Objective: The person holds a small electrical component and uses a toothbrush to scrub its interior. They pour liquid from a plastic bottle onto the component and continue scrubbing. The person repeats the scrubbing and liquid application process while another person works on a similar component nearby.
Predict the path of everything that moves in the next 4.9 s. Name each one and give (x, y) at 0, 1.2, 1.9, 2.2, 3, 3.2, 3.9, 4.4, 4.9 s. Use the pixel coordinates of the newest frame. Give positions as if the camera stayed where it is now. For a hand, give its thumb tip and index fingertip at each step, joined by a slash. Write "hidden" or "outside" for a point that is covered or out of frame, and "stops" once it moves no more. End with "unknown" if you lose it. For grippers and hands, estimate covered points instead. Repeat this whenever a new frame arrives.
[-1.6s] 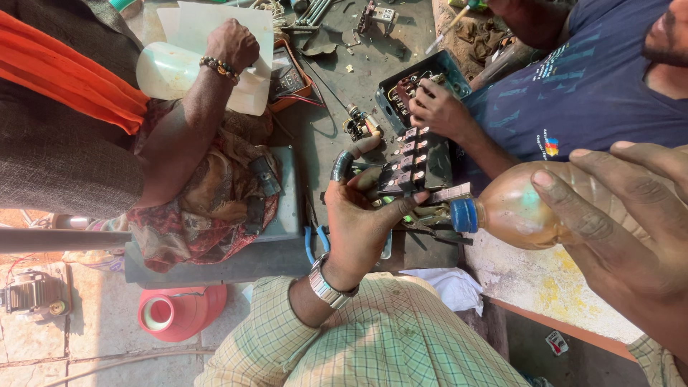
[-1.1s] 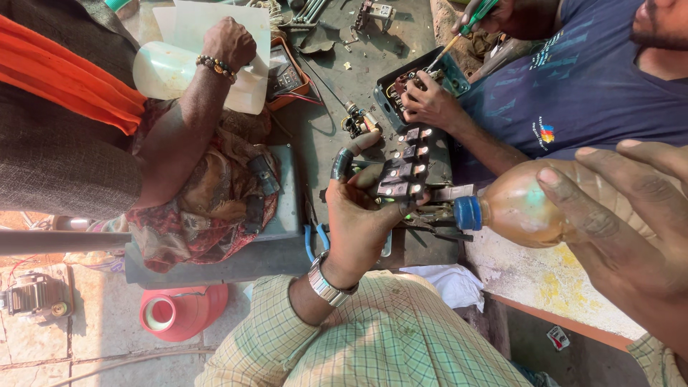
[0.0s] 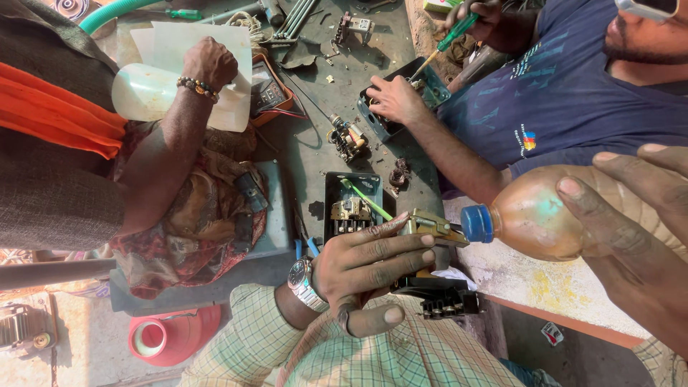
plastic bottle with blue cap: (554, 213) (476, 225) (321, 137) (298, 139) (288, 145) stops
black electrical contactor block: (435, 269) (429, 283) (314, 253) (291, 254) (373, 206) (362, 209) (367, 202) (368, 208) (352, 208)
green toothbrush: (368, 200) (368, 200) (368, 200) (368, 200) (357, 180) (381, 195) (400, 226) (402, 219) (371, 241)
left hand: (401, 303)/(403, 306) (403, 297)/(417, 314) (315, 273)/(272, 217) (288, 273)/(266, 245) (359, 223)/(356, 208) (350, 218)/(346, 172) (348, 202)/(346, 180) (342, 183)/(354, 163) (322, 178)/(333, 166)
right hand: (576, 239)/(556, 191) (475, 260)/(479, 187) (313, 162)/(333, 101) (293, 160)/(310, 100) (378, 205)/(373, 192) (389, 211)/(386, 198) (395, 238)/(388, 220) (398, 252)/(387, 234) (386, 250)/(374, 234)

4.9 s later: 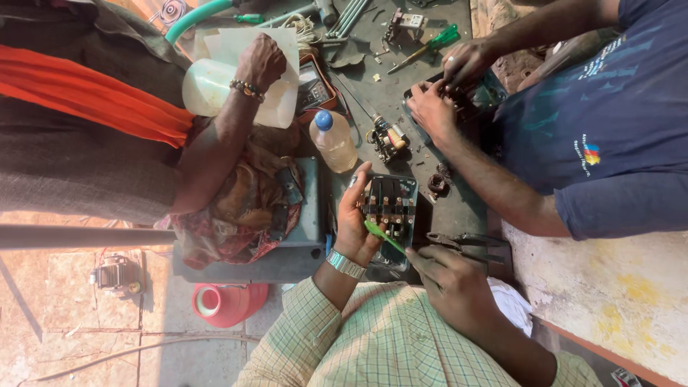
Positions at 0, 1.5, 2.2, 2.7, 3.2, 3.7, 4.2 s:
black electrical contactor block: (387, 206) (365, 212) (375, 218) (386, 215) (394, 219) (386, 219) (372, 217)
green toothbrush: (393, 243) (409, 239) (428, 235) (409, 225) (418, 227) (397, 231) (420, 235)
left hand: (360, 173)/(374, 162) (347, 173)/(364, 167) (356, 184)/(367, 178) (370, 182)/(378, 178) (379, 185)/(385, 181) (372, 183)/(380, 179) (351, 183)/(360, 178)
right hand: (415, 253)/(404, 235) (434, 239)/(429, 231) (438, 245)/(435, 236) (432, 244)/(430, 234) (432, 245)/(430, 234) (431, 248)/(428, 238) (445, 245)/(443, 235)

